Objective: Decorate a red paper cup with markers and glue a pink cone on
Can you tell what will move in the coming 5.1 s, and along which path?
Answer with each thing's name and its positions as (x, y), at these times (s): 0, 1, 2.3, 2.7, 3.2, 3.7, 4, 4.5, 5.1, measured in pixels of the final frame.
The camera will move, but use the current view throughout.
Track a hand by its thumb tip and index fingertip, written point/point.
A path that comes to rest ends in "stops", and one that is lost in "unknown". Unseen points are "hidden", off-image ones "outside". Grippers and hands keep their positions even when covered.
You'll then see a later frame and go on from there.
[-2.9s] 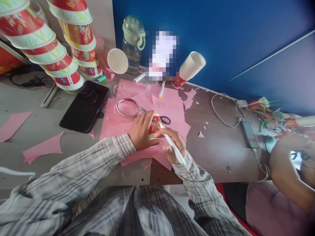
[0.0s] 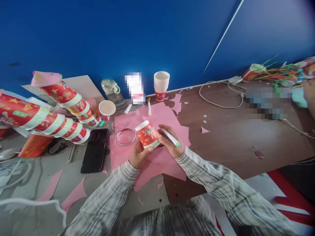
red paper cup: (147, 135) (148, 135) (148, 134) (150, 137) (157, 141) (151, 139) (151, 140) (152, 146) (152, 145)
white marker with green end: (170, 137) (178, 136) (179, 134) (169, 121) (160, 121) (160, 123) stops
right hand: (159, 139)/(160, 127) (170, 132)/(170, 123) (170, 130)/(167, 122) (162, 123)/(164, 111) (157, 126)/(156, 114) (159, 129)/(157, 116) (161, 128)/(158, 115) stops

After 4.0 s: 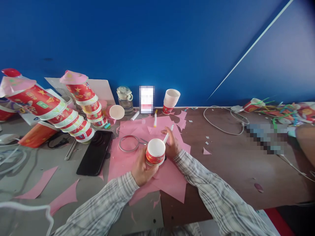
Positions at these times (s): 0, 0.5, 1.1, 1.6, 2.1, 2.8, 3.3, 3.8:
white marker with green end: (167, 136) (165, 138) (165, 137) (164, 137) (183, 136) (172, 141) (169, 137) (166, 138)
left hand: (158, 165)/(152, 145) (159, 167)/(150, 143) (146, 120)/(145, 116) (149, 111)/(148, 109) (147, 128)/(148, 125) (153, 132)/(152, 128) (136, 124)/(134, 122) unknown
right hand: (165, 141)/(166, 128) (163, 141)/(165, 128) (164, 140)/(165, 127) (163, 139)/(165, 127) (181, 132)/(171, 126) (173, 139)/(161, 135) (166, 135)/(164, 129) (163, 136)/(162, 129)

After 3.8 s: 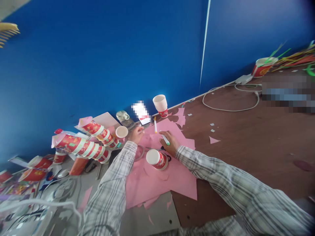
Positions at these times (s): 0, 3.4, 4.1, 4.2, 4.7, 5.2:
white marker with green end: (165, 140) (165, 139) (169, 133) (169, 134) (164, 137) (166, 138)
small translucent marker cap: hidden hidden (149, 137) (149, 137) (152, 139) (155, 140)
right hand: (161, 139)/(159, 133) (160, 140)/(158, 135) (169, 130)/(163, 131) (169, 130)/(164, 133) (164, 134)/(161, 136) (162, 138)/(160, 138)

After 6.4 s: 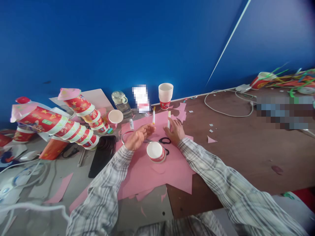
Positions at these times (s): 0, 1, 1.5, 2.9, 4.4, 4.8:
red paper cup: (156, 152) (156, 153) (155, 153) (147, 143) (142, 138) (142, 137)
white marker with green end: (169, 121) (166, 121) hidden (155, 126) stops
white marker with yellow end: (154, 117) (154, 117) (154, 117) (160, 125) (160, 132) (159, 134)
small translucent marker cap: (169, 113) (166, 115) hidden hidden (157, 120) (157, 120)
left hand: (138, 133)/(152, 125) (158, 164)/(157, 145) (155, 164)/(157, 148) (141, 147)/(147, 137) (135, 142)/(145, 136) (137, 140)/(145, 136)
right hand: (165, 126)/(168, 118) (164, 128)/(166, 120) (157, 120)/(153, 117) (167, 125)/(163, 125) (162, 134)/(157, 132) (162, 134)/(156, 134)

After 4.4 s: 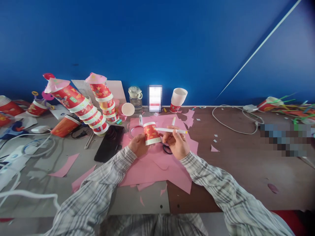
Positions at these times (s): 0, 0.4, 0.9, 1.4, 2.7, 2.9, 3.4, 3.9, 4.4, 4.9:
left hand: (146, 135)/(155, 132) (147, 134)/(154, 132) (143, 131)/(155, 134) (142, 130)/(155, 133) (147, 135)/(155, 134) stops
right hand: (175, 131)/(169, 129) (174, 132)/(168, 131) (169, 135)/(169, 133) (170, 134)/(169, 132) (171, 133)/(166, 131) stops

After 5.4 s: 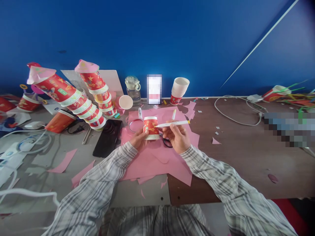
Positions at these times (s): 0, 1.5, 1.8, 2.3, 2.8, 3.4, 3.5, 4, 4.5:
white marker with yellow end: (173, 124) (173, 126) (172, 127) (170, 128) stops
right hand: (171, 125)/(169, 124) (171, 128)/(170, 126) (169, 128)/(168, 126) (166, 130)/(166, 127) (166, 132)/(165, 128) (168, 130)/(166, 127) stops

